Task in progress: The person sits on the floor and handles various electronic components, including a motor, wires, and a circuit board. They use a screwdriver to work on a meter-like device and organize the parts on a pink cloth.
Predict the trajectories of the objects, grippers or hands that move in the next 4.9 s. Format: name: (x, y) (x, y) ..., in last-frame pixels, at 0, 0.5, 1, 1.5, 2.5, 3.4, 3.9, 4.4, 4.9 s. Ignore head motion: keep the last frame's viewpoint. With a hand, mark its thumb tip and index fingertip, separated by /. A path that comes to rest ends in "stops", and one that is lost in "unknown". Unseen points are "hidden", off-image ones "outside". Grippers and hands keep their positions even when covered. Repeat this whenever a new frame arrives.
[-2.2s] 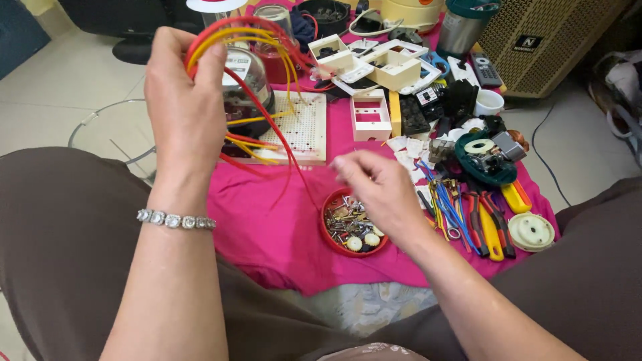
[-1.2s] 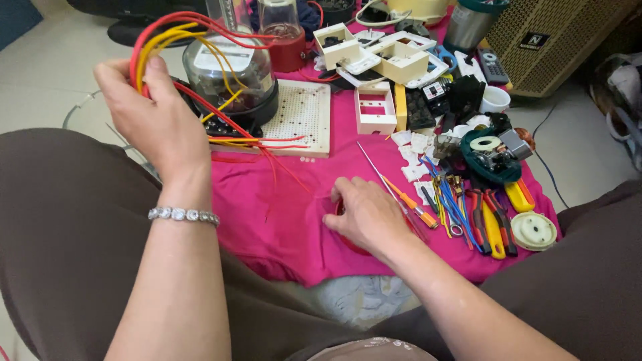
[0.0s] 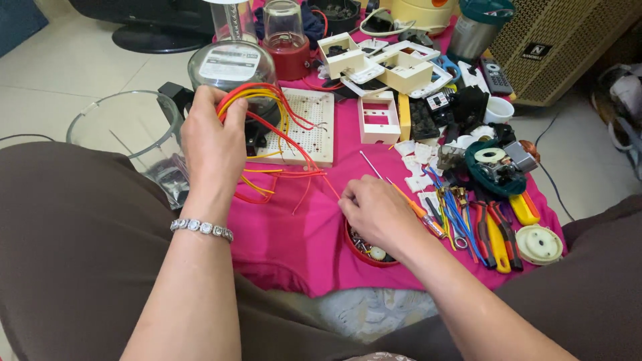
bundle of red and yellow wires: (256, 118) (253, 117) (252, 116) (224, 63) (376, 133) (374, 151) (361, 154) (350, 154) (416, 98)
left hand: (242, 104)/(232, 104) (241, 104)/(231, 104) (240, 104)/(230, 103) (149, 42)/(160, 49) (325, 114)/(332, 123) (332, 153)/(335, 150) (339, 153)/(348, 143) (333, 125)/(330, 102) (351, 156)/(356, 155)
right hand: (345, 201)/(349, 207) (347, 210)/(353, 217) (348, 217)/(349, 222) (350, 162)/(350, 164) (375, 133)/(368, 138) (385, 137)/(386, 139) (367, 154)/(379, 161) (363, 161)/(364, 184) (436, 96)/(432, 122)

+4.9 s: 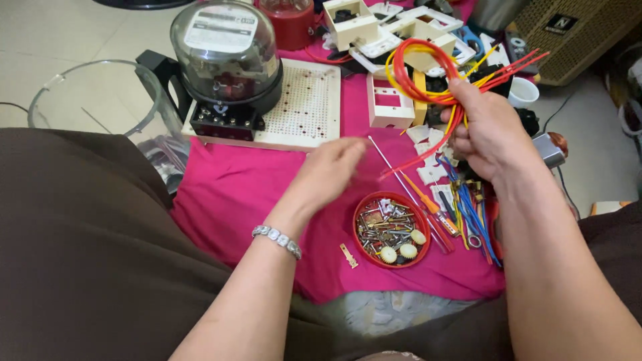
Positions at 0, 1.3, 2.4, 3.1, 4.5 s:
bundle of red and yellow wires: (436, 80) (472, 79) (469, 79) (446, 94) (441, 100)
left hand: (359, 148)/(363, 145) (332, 262)/(339, 250) (341, 202)/(346, 196) (338, 199)/(343, 193) (194, 120)/(188, 134)
right hand: (459, 79)/(452, 109) (484, 78)/(474, 82) (483, 80)/(467, 88) (459, 100)/(457, 130) (340, 132)/(341, 135)

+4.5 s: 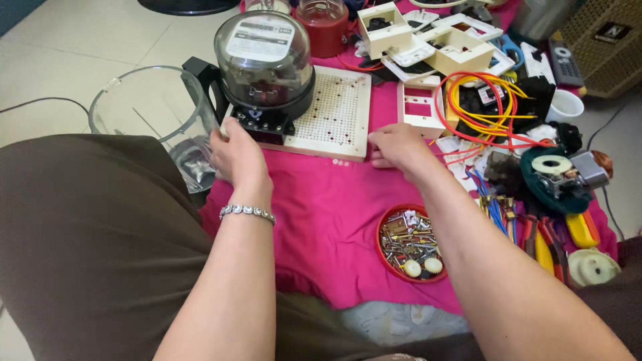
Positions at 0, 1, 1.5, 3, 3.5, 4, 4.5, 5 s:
electric meter on white perforated board: (281, 85) (274, 88) (268, 81) (319, 146) (316, 151) (322, 153) (317, 158) (320, 160)
thin screwdriver with clear red handle: (468, 265) (468, 265) (468, 265) (468, 265) (468, 265) (468, 265) (468, 265) (445, 235)
left hand: (232, 119)/(224, 131) (235, 114)/(217, 118) (218, 103)/(216, 138) (287, 197)/(285, 213) (285, 201)/(289, 216) (297, 209)/(312, 218) (296, 201)/(295, 219) (298, 203)/(296, 220)
right hand: (371, 136)/(371, 139) (356, 107)/(370, 120) (345, 110)/(354, 115) (397, 145)/(402, 141) (392, 156)/(399, 155) (408, 158)/(419, 138) (444, 246)/(448, 236) (451, 251)/(452, 225)

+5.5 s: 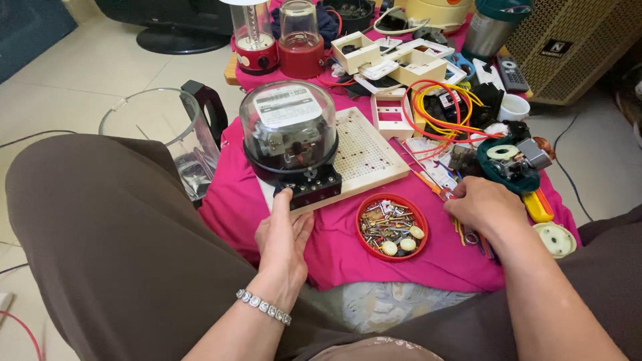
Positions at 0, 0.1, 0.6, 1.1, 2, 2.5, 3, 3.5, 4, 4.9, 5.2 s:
electric meter on white perforated board: (305, 143) (306, 144) (307, 145) (302, 145) (298, 138) (324, 168) (331, 181) (331, 182) (330, 183) (333, 183) (335, 182)
red dish of screws: (392, 227) (392, 227) (392, 227) (399, 185) (397, 210) stops
thin screwdriver with clear red handle: (433, 180) (434, 181) (452, 208) stops
left hand: (291, 186)/(289, 207) (292, 187)/(288, 208) (296, 189)/(287, 212) (297, 191)/(288, 211) (280, 185)/(259, 191) (273, 218)/(279, 205) (282, 227)/(291, 221) (286, 212)/(278, 204) (254, 165)/(256, 152) (311, 120)/(304, 119) (302, 121)/(308, 122)
right hand: (451, 206)/(456, 199) (449, 205)/(451, 199) (428, 207)/(429, 210) (433, 185)/(432, 191) (360, 107)/(381, 129) (426, 159)/(418, 184) (433, 183)/(427, 214) (421, 188)/(422, 215) (421, 183)/(423, 210) (435, 176)/(429, 199) (450, 218)/(458, 210)

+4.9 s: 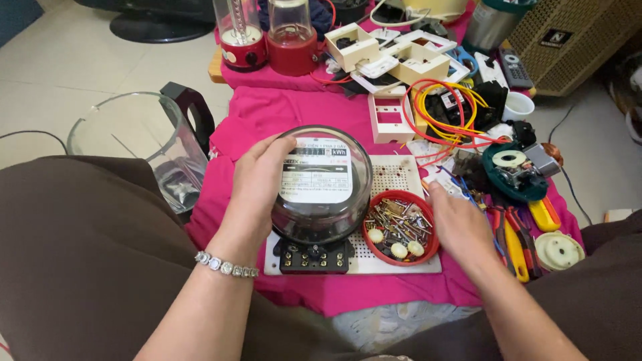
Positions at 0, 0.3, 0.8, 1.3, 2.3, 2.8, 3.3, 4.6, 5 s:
motor in teal housing: (518, 169) (518, 169) (518, 169) (518, 169) (518, 169) (518, 169) (518, 169) (502, 168) (504, 167)
left hand: (302, 140)/(294, 134) (292, 140)/(299, 137) (291, 139)/(299, 134) (294, 139)/(301, 136) (303, 134)/(297, 128) (291, 136)/(299, 132) (295, 142)/(299, 138) (464, 179)/(466, 180) (467, 179)/(470, 185)
right hand: (435, 187)/(429, 209) (451, 229)/(459, 219) (451, 235)/(453, 221) (511, 226)/(511, 234) (448, 239)/(466, 224) (469, 227)/(481, 234) (563, 186)/(554, 197) (516, 216)/(516, 220) (517, 227)/(533, 214)

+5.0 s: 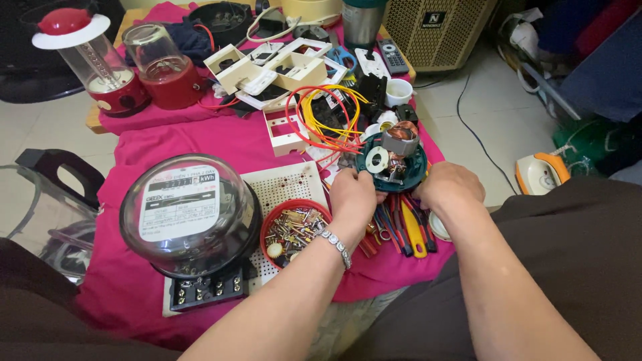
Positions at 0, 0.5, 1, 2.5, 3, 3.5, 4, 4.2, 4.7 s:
long screwdriver with blue handle: hidden hidden (452, 164) (473, 132) (360, 125) (210, 94) (267, 83) (254, 80) (210, 69)
left hand: (364, 176)/(371, 179) (360, 179)/(366, 182) (357, 178)/(365, 180) (374, 186)/(366, 185) (286, 165)/(296, 165) (145, 128)/(179, 113) (137, 150)/(160, 163) (160, 159)/(172, 175) (181, 162)/(195, 161)
right hand: (420, 210)/(434, 194) (421, 199)/(436, 193) (465, 165)/(461, 176) (550, 124)/(518, 134) (418, 88)/(397, 104) (217, 84)/(205, 89) (258, 84)/(261, 86) (243, 83)/(247, 85) (198, 77)/(202, 62)

